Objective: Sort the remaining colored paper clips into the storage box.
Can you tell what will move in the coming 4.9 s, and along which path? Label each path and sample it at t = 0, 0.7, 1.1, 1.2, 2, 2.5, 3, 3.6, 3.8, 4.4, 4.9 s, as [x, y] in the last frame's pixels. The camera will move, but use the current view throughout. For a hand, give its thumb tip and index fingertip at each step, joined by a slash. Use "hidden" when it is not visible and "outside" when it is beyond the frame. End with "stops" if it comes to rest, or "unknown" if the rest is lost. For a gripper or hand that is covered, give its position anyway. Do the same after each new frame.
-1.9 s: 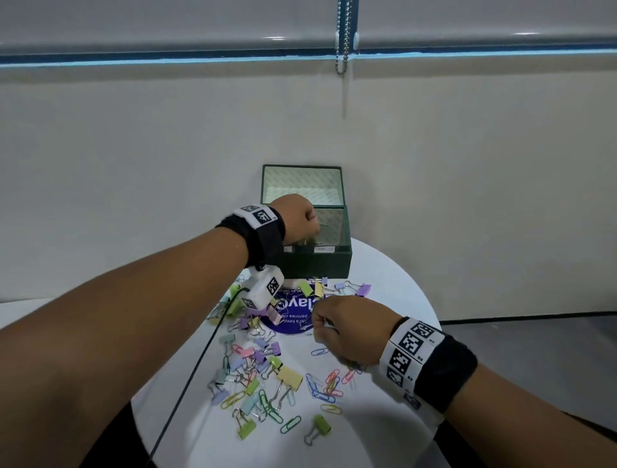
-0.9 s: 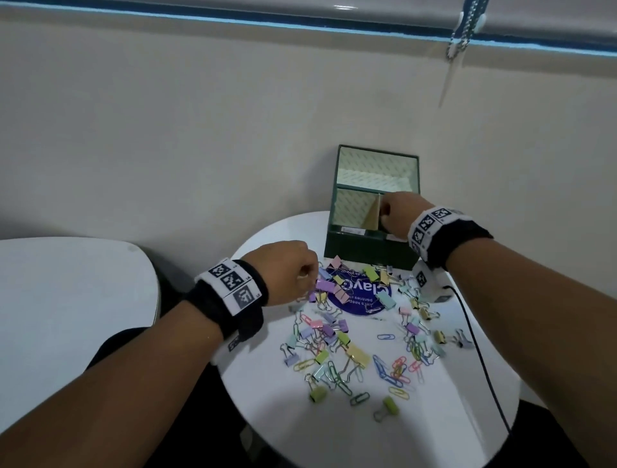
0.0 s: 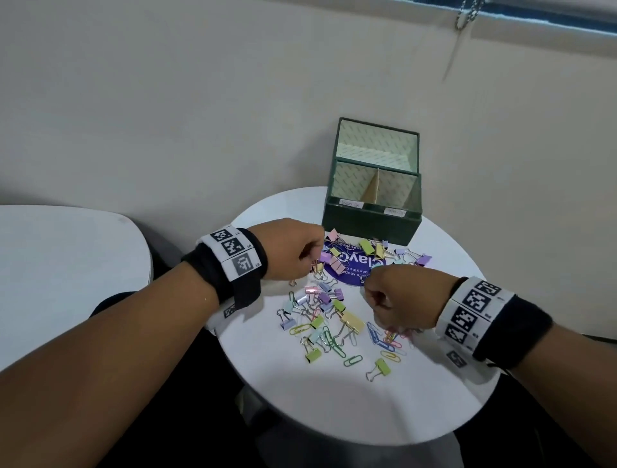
large yellow binder clip: [353, 322] [356, 310] hidden hidden hidden [382, 292] stops
left hand: [308, 258]/[313, 261] [316, 289]/[311, 286] [317, 290]/[316, 281] [318, 283]/[315, 275] [320, 294]/[318, 296] [334, 302]/[338, 290] [323, 317]/[324, 313] [329, 285]/[328, 289] [333, 266]/[331, 272] [405, 188]/[396, 193] [402, 290]/[399, 291]
right hand: [385, 311]/[385, 312] [359, 318]/[365, 310] [339, 308]/[328, 300] [341, 304]/[331, 299] [359, 295]/[365, 293] [387, 287]/[388, 291] [377, 292]/[390, 295] [404, 184]/[391, 172] [421, 213]/[411, 213] [420, 290]/[401, 292] [432, 303]/[416, 305]

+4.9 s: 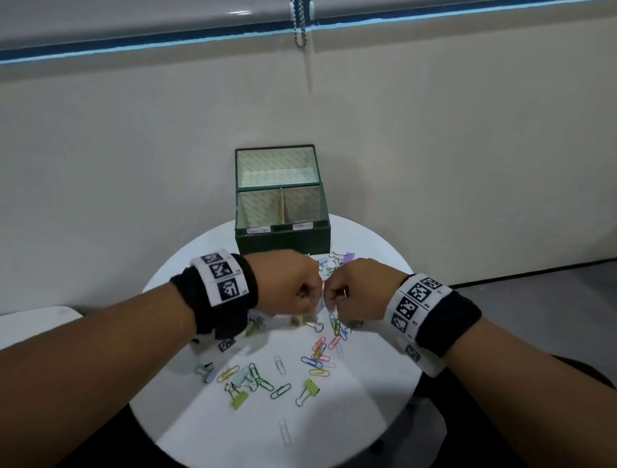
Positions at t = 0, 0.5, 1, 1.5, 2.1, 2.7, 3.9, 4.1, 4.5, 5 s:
left hand: [313, 302]/[311, 305] [311, 303]/[297, 302] [306, 296]/[307, 293] [325, 356]/[320, 336] [306, 213]/[292, 228] [235, 239]/[239, 235] [196, 349]/[198, 352] [180, 335]/[177, 336] [179, 349]/[199, 350] [224, 375]/[220, 376]
right hand: [347, 305]/[335, 311] [341, 318]/[324, 315] [345, 308]/[341, 312] [344, 309]/[339, 317] [343, 296]/[339, 296] [328, 253]/[321, 256] [250, 340]/[232, 354] [249, 335]/[237, 351] [257, 344]/[247, 355] [255, 382]/[244, 370]

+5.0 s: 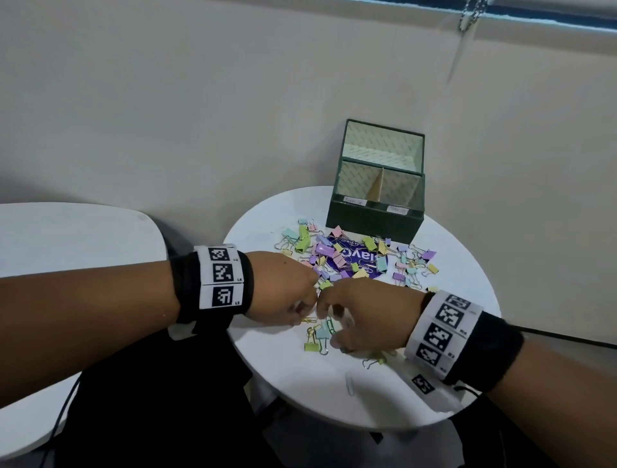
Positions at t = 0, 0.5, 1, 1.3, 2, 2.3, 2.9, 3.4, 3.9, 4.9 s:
lime green binder clip: [312, 346] [312, 346] [312, 346] [312, 346] [312, 346] [312, 346] [312, 346] [316, 349] [349, 296] [349, 296]
left hand: [306, 317]/[301, 317] [311, 267]/[300, 265] [399, 186]/[385, 194] [393, 190]/[408, 179] [364, 327]/[377, 331] [356, 310]/[348, 315] [327, 327]/[317, 309] [319, 334]/[319, 333] [317, 322]/[328, 316] [393, 185]/[404, 176]
right hand: [334, 333]/[323, 320] [347, 319]/[357, 323] [417, 179]/[412, 184] [428, 212]/[417, 213] [414, 326]/[404, 328] [421, 314]/[429, 321] [429, 263]/[441, 279] [419, 341]/[422, 345] [426, 298]/[419, 303] [406, 181]/[398, 180]

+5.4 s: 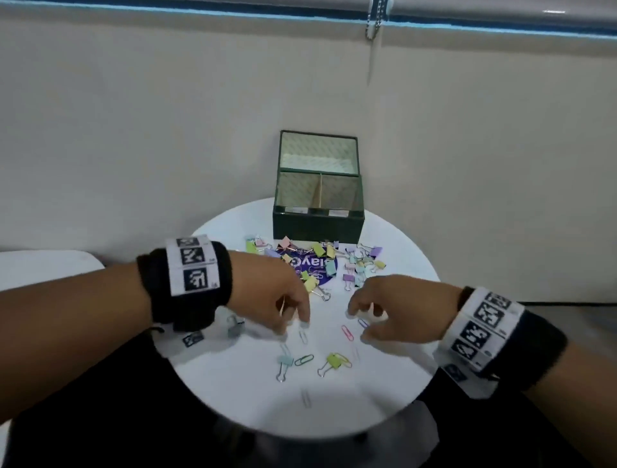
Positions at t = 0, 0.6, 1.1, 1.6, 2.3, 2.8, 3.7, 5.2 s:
pink paper clip: [347, 333] [335, 342] [337, 340] hidden hidden hidden hidden hidden
left hand: [291, 330]/[311, 325] [301, 341]/[311, 340] [300, 312]/[299, 317] [306, 340]/[315, 334] [305, 309]/[300, 314] [309, 293]/[305, 305] [351, 179]/[352, 180] [251, 263]/[253, 259]
right hand: [363, 332]/[353, 319] [356, 340]/[346, 346] [368, 282]/[358, 266] [334, 339]/[331, 338] [346, 284]/[353, 283] [343, 190]/[332, 178] [317, 395]/[319, 355] [309, 356]/[321, 365]

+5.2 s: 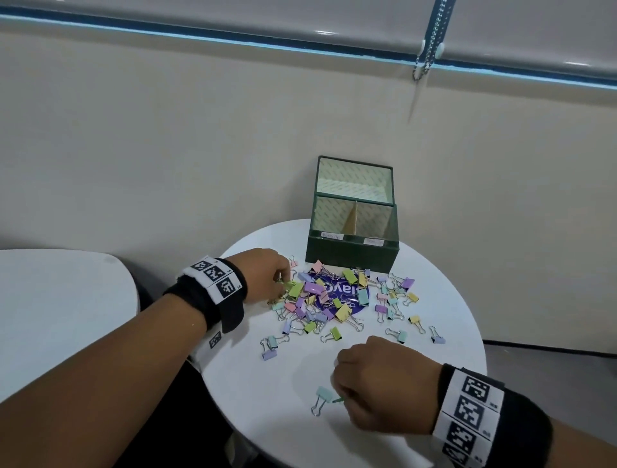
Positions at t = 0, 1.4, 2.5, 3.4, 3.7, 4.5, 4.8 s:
left hand: [285, 285]/[287, 282] [294, 278]/[297, 269] [299, 316]/[292, 311] [301, 303]/[296, 305] [308, 314]/[304, 304] [349, 215]/[344, 223] [367, 209]/[371, 215]
right hand: [347, 390]/[357, 401] [332, 287]/[333, 287] [353, 293]/[354, 296] [352, 268]/[346, 276] [335, 314]/[332, 322] [387, 230]/[386, 234] [417, 235]/[406, 235]

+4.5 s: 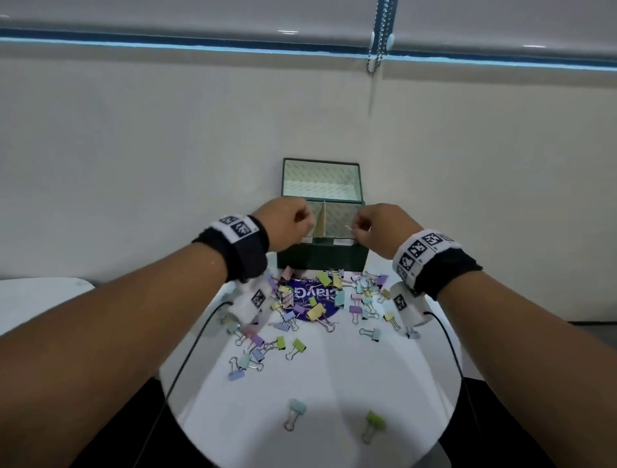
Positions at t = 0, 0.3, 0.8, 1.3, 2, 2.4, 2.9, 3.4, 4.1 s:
left hand: [313, 219]/[310, 227] [333, 209]/[338, 215] [267, 260]/[269, 249] [257, 271]/[269, 270] [248, 278]/[262, 275] [254, 282]/[256, 275] [255, 262]/[265, 257] [265, 259]/[271, 257] [274, 231]/[281, 226]
right hand: [354, 230]/[355, 234] [385, 231]/[375, 232] [366, 273]/[359, 280] [351, 283]/[348, 289] [351, 270]/[343, 274] [355, 281]/[353, 287] [395, 247]/[388, 244] [365, 275]/[359, 281] [360, 226]/[358, 228]

